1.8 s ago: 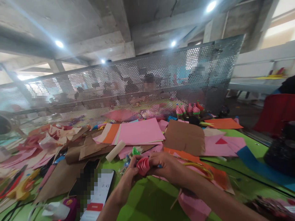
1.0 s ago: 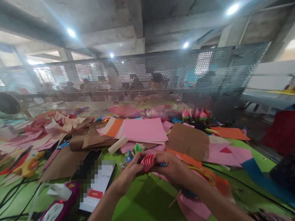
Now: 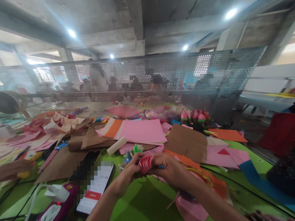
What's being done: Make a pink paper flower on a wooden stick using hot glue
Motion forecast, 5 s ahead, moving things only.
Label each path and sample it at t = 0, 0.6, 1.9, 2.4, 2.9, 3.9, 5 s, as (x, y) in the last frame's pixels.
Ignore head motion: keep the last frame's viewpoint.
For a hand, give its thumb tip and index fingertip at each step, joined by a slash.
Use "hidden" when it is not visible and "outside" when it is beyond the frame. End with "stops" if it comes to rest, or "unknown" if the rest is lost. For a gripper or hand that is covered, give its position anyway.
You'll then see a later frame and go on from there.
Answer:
rolled pink paper flower: (146, 163) (145, 164) (147, 164) (146, 165) (144, 165) (140, 165) (145, 168)
left hand: (140, 170)/(147, 159) (139, 169)/(144, 159) (141, 169)/(146, 160) (139, 168)/(144, 159) (138, 167)/(143, 162) (136, 164)/(140, 163) (143, 172)/(143, 157)
right hand: (145, 172)/(142, 173) (145, 174)/(142, 174) (145, 172)/(142, 173) (144, 175)/(141, 172) (144, 175)/(143, 173) (146, 173)/(147, 166) (149, 167)/(145, 165)

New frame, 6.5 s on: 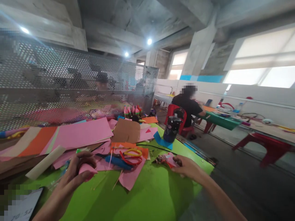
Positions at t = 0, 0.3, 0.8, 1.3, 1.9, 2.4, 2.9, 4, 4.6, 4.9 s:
pink hot glue gun: (170, 160) (172, 154) (133, 149) (116, 156) (114, 156) (113, 157) (114, 156) (115, 158) (112, 158) (111, 158)
left hand: (89, 165)/(89, 156) (93, 167)/(93, 157) (96, 166)/(96, 155) (96, 169)/(97, 155) (97, 168)/(97, 155) (98, 167)/(98, 155) (97, 168)/(97, 157) (98, 168)/(98, 157) stops
right hand: (172, 168)/(172, 163) (174, 163)/(172, 158) (130, 156)/(128, 154) (117, 165)/(115, 154) (117, 164)/(114, 158) (116, 166)/(115, 162) (117, 164)/(113, 154) (118, 166)/(116, 162) (115, 167)/(114, 162) (114, 168)/(111, 162)

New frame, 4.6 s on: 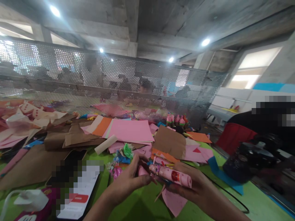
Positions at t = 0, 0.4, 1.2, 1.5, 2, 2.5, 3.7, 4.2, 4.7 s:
rolled pink paper flower: (143, 172) (143, 172) (143, 171) (143, 171) (141, 170) (141, 171) (146, 170) (146, 170) (146, 166)
pink hot glue gun: (171, 175) (171, 175) (172, 175) (170, 176) (172, 176) hidden (239, 199) stops
left hand: (152, 178)/(150, 164) (153, 179)/(151, 165) (151, 177)/(150, 165) (152, 177)/(150, 165) (150, 174)/(149, 163) (144, 169)/(143, 160) (152, 170)/(150, 162) (154, 171)/(152, 167) (151, 168)/(150, 164)
right hand: (169, 186)/(165, 178) (169, 186)/(162, 176) (170, 185)/(162, 171) (169, 187)/(161, 172) (172, 186)/(165, 177) unknown

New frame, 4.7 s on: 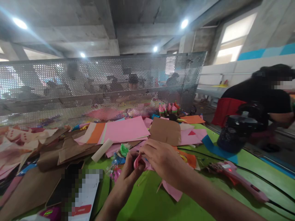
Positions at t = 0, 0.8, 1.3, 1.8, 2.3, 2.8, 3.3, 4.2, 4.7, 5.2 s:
rolled pink paper flower: (139, 162) (136, 158) (135, 156) (137, 158) (139, 159) (130, 152) (136, 158) (131, 151) (133, 152) (136, 154)
left hand: (143, 163)/(143, 159) (139, 159)/(138, 154) (138, 159)/(136, 154) (139, 160)/(134, 145) (140, 162)/(135, 143) (131, 155)/(126, 142) (138, 162)/(132, 143) (131, 152)/(131, 143) (133, 157)/(132, 150) (136, 159)/(134, 152)
right hand: (146, 159)/(142, 160) (140, 152)/(135, 150) (140, 155)/(133, 155) (144, 157)/(133, 154) (141, 157)/(134, 161) (138, 153)/(135, 151) (140, 156)/(132, 155) (140, 156)/(135, 157) (140, 156)/(133, 157) (144, 155)/(139, 149)

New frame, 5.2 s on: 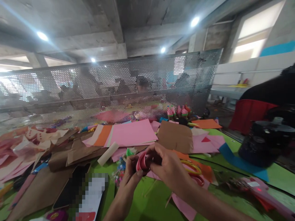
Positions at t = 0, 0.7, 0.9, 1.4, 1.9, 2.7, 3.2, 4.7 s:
rolled pink paper flower: (142, 162) (144, 164) (144, 164) (145, 163) (147, 163) (146, 168) (146, 169) (143, 166)
left hand: (142, 168)/(140, 159) (145, 170)/(140, 160) (143, 170)/(140, 159) (144, 168)/(143, 158) (147, 171)/(148, 160) (149, 175)/(146, 158) (147, 176)/(145, 160) (144, 168)/(146, 161)
right hand: (151, 164)/(145, 158) (152, 165)/(141, 155) (154, 165)/(145, 161) (154, 165)/(147, 165) (156, 163)/(149, 165) (156, 167)/(151, 165) (154, 166)/(151, 166) (154, 160)/(150, 161)

